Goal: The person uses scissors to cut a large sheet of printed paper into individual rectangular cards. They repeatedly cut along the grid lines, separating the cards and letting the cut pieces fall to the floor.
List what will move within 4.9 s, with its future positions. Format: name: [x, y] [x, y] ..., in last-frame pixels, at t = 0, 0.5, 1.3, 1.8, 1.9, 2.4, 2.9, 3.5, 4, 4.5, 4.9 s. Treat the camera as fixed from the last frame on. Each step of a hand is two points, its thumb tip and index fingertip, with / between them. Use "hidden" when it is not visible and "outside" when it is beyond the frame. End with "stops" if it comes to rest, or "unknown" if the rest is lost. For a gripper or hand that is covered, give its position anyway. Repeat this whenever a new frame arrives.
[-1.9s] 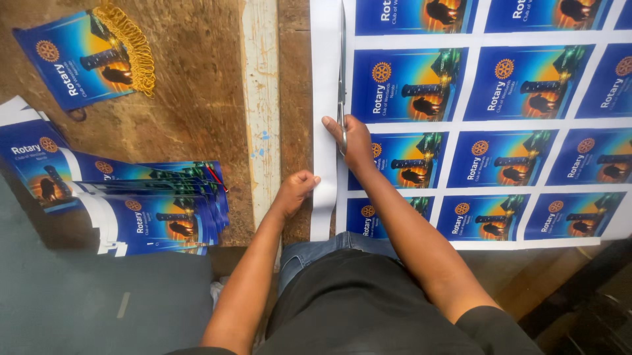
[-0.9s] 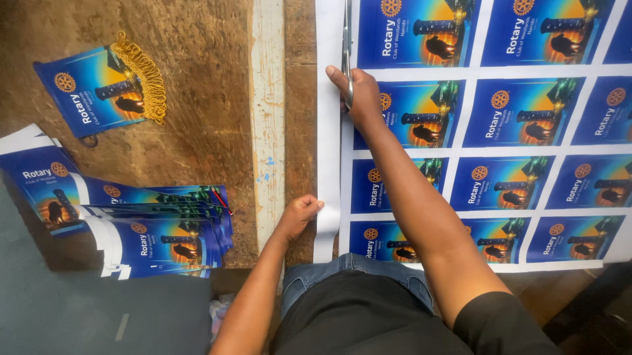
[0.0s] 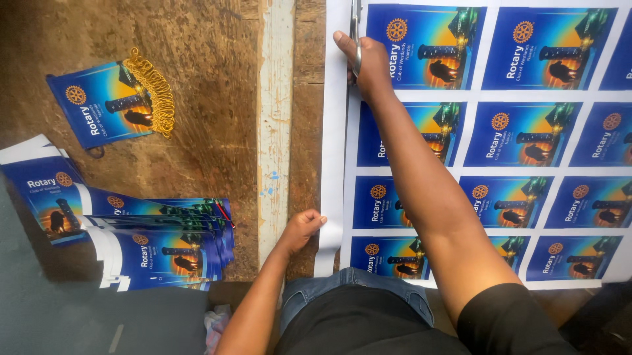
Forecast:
large metal scissors: [355, 24] [355, 25] [376, 240] [412, 301] [415, 299] [452, 314] [446, 332] [423, 304] [420, 302] stops
large sheet of printed Rotary cards: [504, 136] [504, 136] [504, 136] [504, 136] [504, 136] [504, 136] [504, 136] [472, 220] [470, 230] [467, 238] [466, 237]
long white paper strip: [336, 136] [335, 136] [333, 180] [330, 192] [326, 210] [378, 338] stops
left hand: [325, 219]/[320, 226] [325, 218]/[320, 226] [326, 202]/[327, 203] [326, 232]/[319, 226] [316, 242]/[311, 235] [356, 287]/[341, 275] [399, 269]/[388, 257] [417, 272]/[404, 263] [414, 275]/[407, 269] [416, 278]/[410, 275] [414, 277]/[409, 274]
right hand: [335, 35]/[356, 59] [333, 36]/[359, 55] [370, 273]/[385, 278] [401, 329]/[409, 331] [406, 328]/[412, 328] [444, 338]/[446, 342] outside [414, 330]/[415, 330] [410, 328]/[413, 329] stops

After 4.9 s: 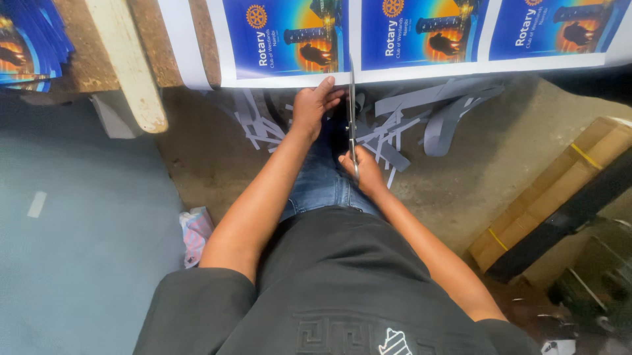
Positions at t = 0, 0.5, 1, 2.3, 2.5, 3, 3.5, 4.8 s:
large metal scissors: [353, 124] [369, 143] [417, 163] [548, 66] [551, 78] outside outside outside
large sheet of printed Rotary cards: [417, 32] [423, 21] outside outside outside outside outside outside
left hand: [335, 77]/[335, 85] [333, 74]/[334, 83] [336, 76]/[333, 82] [384, 72]/[385, 78] [382, 69]/[383, 73] [401, 54]/[394, 63] [403, 56]/[392, 64] [571, 60]/[567, 68]
right hand: [340, 156]/[346, 160] [368, 183]/[373, 179] [424, 202]/[438, 200] [562, 111]/[578, 105] [570, 124]/[584, 114] outside outside outside

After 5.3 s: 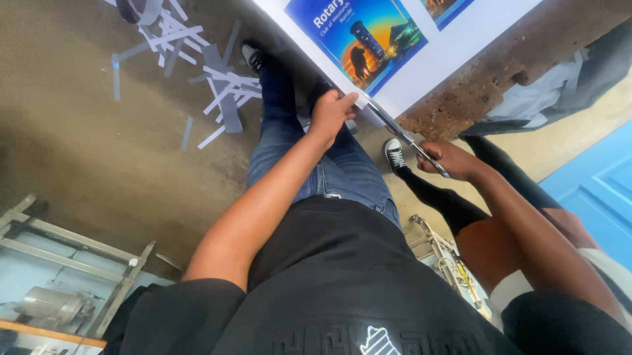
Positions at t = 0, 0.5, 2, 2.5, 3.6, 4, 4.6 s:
large metal scissors: [405, 136] [399, 130] [396, 130] [389, 123] [380, 113] [372, 105] [370, 101]
large sheet of printed Rotary cards: [405, 35] [394, 47] [392, 42] [392, 37] [390, 34] [391, 32] [389, 24]
left hand: [357, 94]/[353, 99] [357, 93]/[352, 103] [356, 95]/[349, 103] [359, 96]/[351, 103] [359, 98]/[352, 105] [358, 99]/[350, 105] [301, 44]/[304, 58]
right hand: [414, 166]/[421, 161] [410, 160]/[416, 154] [403, 156]/[412, 153] [395, 147]/[405, 145] [385, 140]/[396, 138] [374, 131]/[390, 131] [376, 128]/[388, 130]

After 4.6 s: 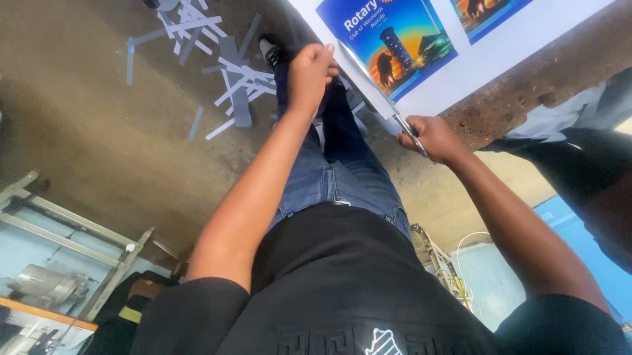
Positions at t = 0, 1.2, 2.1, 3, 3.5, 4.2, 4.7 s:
large metal scissors: [393, 109] [379, 90] [369, 77] [366, 74] [367, 88] [396, 132] outside
large sheet of printed Rotary cards: [425, 35] [428, 33] [436, 21] [445, 8] outside stops
short white paper strip: [357, 79] [350, 71] [345, 65] [341, 59] [258, 93] hidden hidden
left hand: [331, 47]/[332, 61] [328, 48]/[332, 53] [329, 47]/[333, 53] [338, 53]/[337, 58] [250, 94]/[251, 92] [254, 152]/[258, 147] [224, 145]/[234, 141]
right hand: [397, 137]/[408, 140] [390, 123]/[399, 122] [382, 115]/[387, 112] [375, 108]/[384, 107] [377, 131]/[390, 127] [423, 168]/[431, 158] [576, 141]/[571, 153]

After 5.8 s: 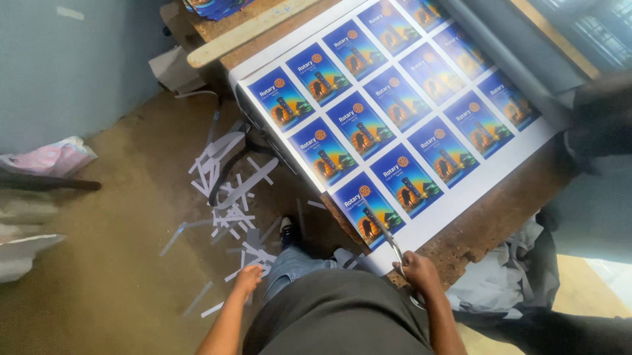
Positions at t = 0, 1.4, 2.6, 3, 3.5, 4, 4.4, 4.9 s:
large metal scissors: [390, 241] [398, 196] [489, 207] [410, 206] [401, 191] [367, 211] [357, 232] [348, 223]
large sheet of printed Rotary cards: [395, 104] [395, 104] [395, 104] [395, 104] [395, 104] [395, 104] [381, 145] [381, 165]
left hand: [261, 264]/[263, 266] [255, 222]/[257, 226] [247, 239]/[247, 242] [254, 245]/[255, 245] [288, 206]/[288, 207] [315, 197]/[314, 200] [313, 178]/[317, 192] [322, 202]/[320, 207]
right hand: [395, 265]/[404, 268] [389, 217]/[402, 229] [474, 211]/[478, 217] [401, 229]/[405, 236] [400, 214]/[401, 222] [362, 230]/[363, 243] [365, 250]/[372, 257] [352, 240]/[359, 242]

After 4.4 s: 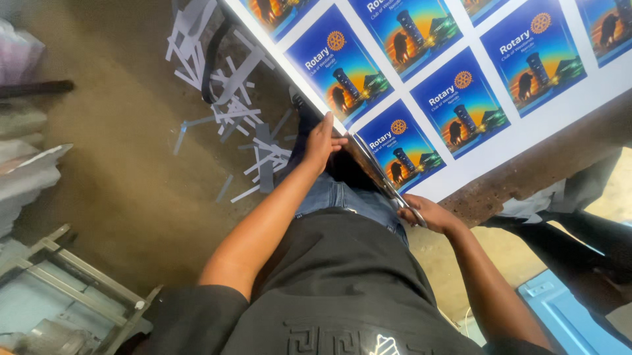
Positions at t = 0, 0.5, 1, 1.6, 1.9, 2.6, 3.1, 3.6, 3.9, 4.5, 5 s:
large metal scissors: [387, 184] [375, 165] [372, 164] [372, 164] [372, 164] [366, 157] [364, 156] [356, 147] [355, 145] [347, 134] [339, 128]
large sheet of printed Rotary cards: [439, 64] [431, 91] [430, 98] [429, 100] [428, 98] [426, 91] [423, 89] [423, 87] [421, 80] [416, 69] [414, 66]
left hand: [329, 111]/[334, 120] [342, 131]/[340, 137] [341, 133]/[341, 138] [342, 133]/[341, 138] [341, 133]/[341, 139] [342, 134]/[340, 139] [342, 133]/[339, 140] stops
right hand: [396, 211]/[403, 215] [380, 191]/[389, 188] [378, 189]/[384, 186] [379, 189]/[385, 186] [379, 190]/[385, 187] [373, 180]/[380, 180] [373, 181]/[379, 180] [363, 173]/[369, 170] [362, 170]/[368, 167] [353, 163]/[363, 160] [343, 154]/[353, 151]

